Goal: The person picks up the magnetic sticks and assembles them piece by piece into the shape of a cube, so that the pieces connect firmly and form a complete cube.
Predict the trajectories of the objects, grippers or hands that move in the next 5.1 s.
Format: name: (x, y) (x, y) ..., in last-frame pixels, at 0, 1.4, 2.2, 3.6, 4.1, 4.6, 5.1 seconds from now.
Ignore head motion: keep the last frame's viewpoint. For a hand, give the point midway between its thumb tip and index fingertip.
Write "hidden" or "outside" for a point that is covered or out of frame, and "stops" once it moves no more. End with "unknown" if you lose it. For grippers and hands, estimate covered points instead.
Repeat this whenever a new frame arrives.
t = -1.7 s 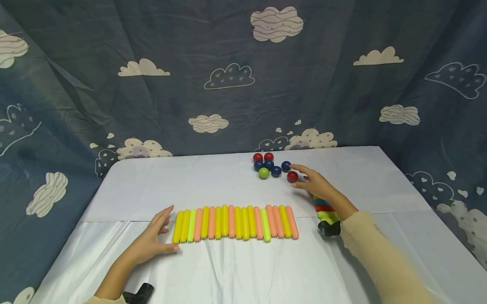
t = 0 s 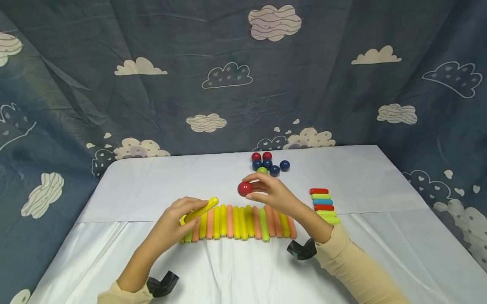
red magnetic ball: (244, 189) (210, 184) (209, 186) (216, 200) (203, 193) (199, 191) (199, 191)
long pink magnetic stick: (291, 225) (291, 225) (288, 205) (241, 197) (231, 185) (227, 185) (227, 185)
left hand: (211, 211) (219, 186) (218, 186) (237, 195) (226, 187) (222, 186) (221, 186)
right hand: (252, 189) (289, 209) (289, 201) (248, 197) (272, 175) (290, 163) (291, 160)

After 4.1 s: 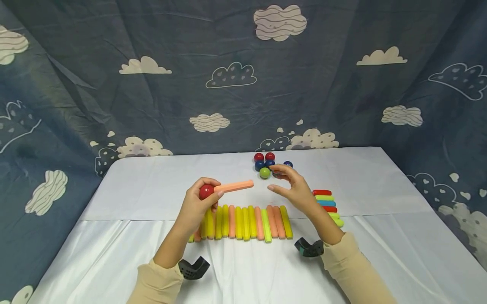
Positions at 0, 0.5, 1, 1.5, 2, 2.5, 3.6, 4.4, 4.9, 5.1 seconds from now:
long yellow magnetic stick: hidden hidden hidden hidden hidden hidden hidden (228, 203) (232, 191) (233, 190)
red magnetic ball: (206, 193) (203, 191) (202, 191) (203, 192) (203, 192) (199, 190) (199, 190) (207, 187) (212, 182) (214, 184)
long pink magnetic stick: (234, 186) (230, 185) (230, 185) (231, 186) (231, 187) (226, 184) (226, 184) (226, 171) (221, 165) (219, 167)
dark blue magnetic ball: (288, 165) (288, 165) (288, 162) (264, 176) (256, 183) (251, 180) (252, 178) (245, 156) (230, 148) (224, 148)
long yellow magnetic stick: (286, 222) (286, 222) (286, 222) (286, 222) (286, 222) (286, 222) (264, 196) (261, 171) (248, 158) (244, 156)
right hand: (276, 176) (293, 164) (294, 161) (272, 175) (265, 182) (286, 205) (270, 199) (267, 174) (256, 160) (252, 158)

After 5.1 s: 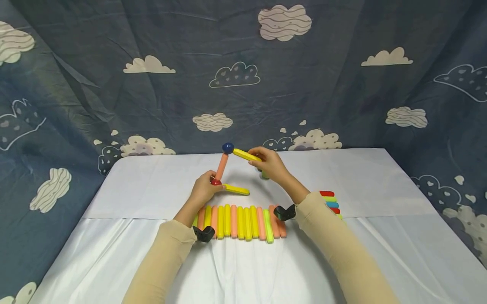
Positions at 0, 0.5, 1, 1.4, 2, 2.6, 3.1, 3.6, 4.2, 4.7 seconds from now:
long pink magnetic stick: (222, 166) (219, 169) (218, 171) (218, 172) (217, 172) (213, 170) (208, 168) (211, 172) stops
dark blue magnetic ball: (228, 148) (219, 150) (218, 151) (218, 151) (216, 152) (212, 148) (208, 150) (212, 160) stops
long yellow magnetic stick: (247, 156) (239, 153) (239, 152) (240, 152) (237, 152) (232, 151) (227, 154) (229, 163) stops
green magnetic ball: (265, 176) (265, 176) (265, 176) (265, 176) (261, 154) (251, 153) (244, 156) (245, 164) stops
left hand: (230, 181) (231, 171) (233, 149) (234, 149) (232, 149) (221, 150) (215, 155) (219, 166) (229, 187) (230, 188)
right hand: (255, 158) (248, 154) (250, 155) (267, 170) (267, 153) (259, 151) (255, 156) (256, 164) (265, 165) (264, 169)

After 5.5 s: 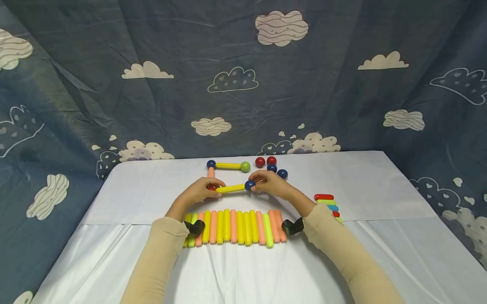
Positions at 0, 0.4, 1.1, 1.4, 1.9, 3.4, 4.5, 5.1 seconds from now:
dark blue magnetic ball: (250, 185) (252, 192) stops
long pink magnetic stick: (281, 225) (281, 225) (281, 225) (281, 225) (275, 198) (250, 180) stops
left hand: (231, 190) (232, 193) (229, 186) (223, 184) (223, 184) (224, 184) (221, 184) (200, 217)
right hand: (257, 184) (260, 190) (282, 216) (284, 222) (279, 190) (257, 170) (262, 166) (313, 204)

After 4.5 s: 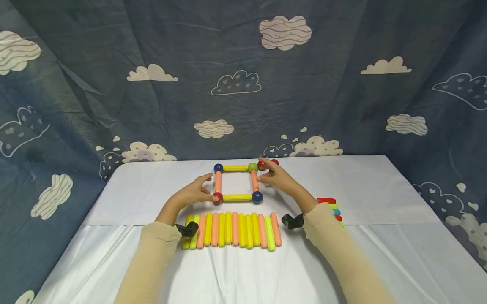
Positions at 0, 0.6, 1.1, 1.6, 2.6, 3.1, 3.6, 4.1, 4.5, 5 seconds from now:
long yellow magnetic stick: (187, 234) (187, 234) (185, 234) (180, 211) (205, 181) (235, 171) (236, 171) (232, 170) (232, 173) (232, 177)
short lime green magnetic stick: (340, 232) (340, 232) (339, 235) (327, 218) (253, 186) (250, 185) (248, 185) stops
left hand: (223, 186) (202, 219) (198, 222) (187, 199) (208, 172) (237, 166) (239, 162) (233, 162) (229, 169) (228, 174)
right hand: (265, 169) (315, 207) (337, 233) (326, 214) (258, 183) (255, 185) (251, 180) (245, 173) (242, 175) (242, 178)

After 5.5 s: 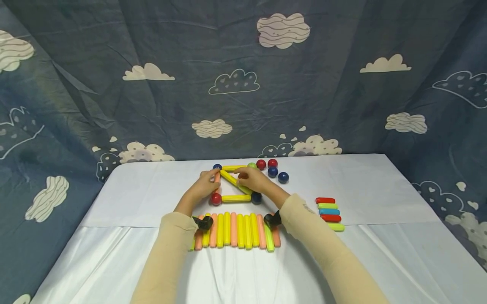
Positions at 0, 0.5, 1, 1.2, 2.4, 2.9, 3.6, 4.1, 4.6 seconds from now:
long lime green magnetic stick: (192, 246) (192, 246) (195, 233) (195, 235) (214, 182) (214, 182) (214, 184) stops
dark blue magnetic ball: (283, 177) (283, 177) (283, 177) (283, 177) (274, 165) (239, 162) (213, 170) stops
left hand: (226, 175) (203, 185) (203, 225) (205, 226) (218, 175) (218, 173) (222, 173) stops
right hand: (242, 176) (274, 166) (287, 174) (288, 174) (279, 164) (247, 161) (228, 167) (266, 198) (277, 224)

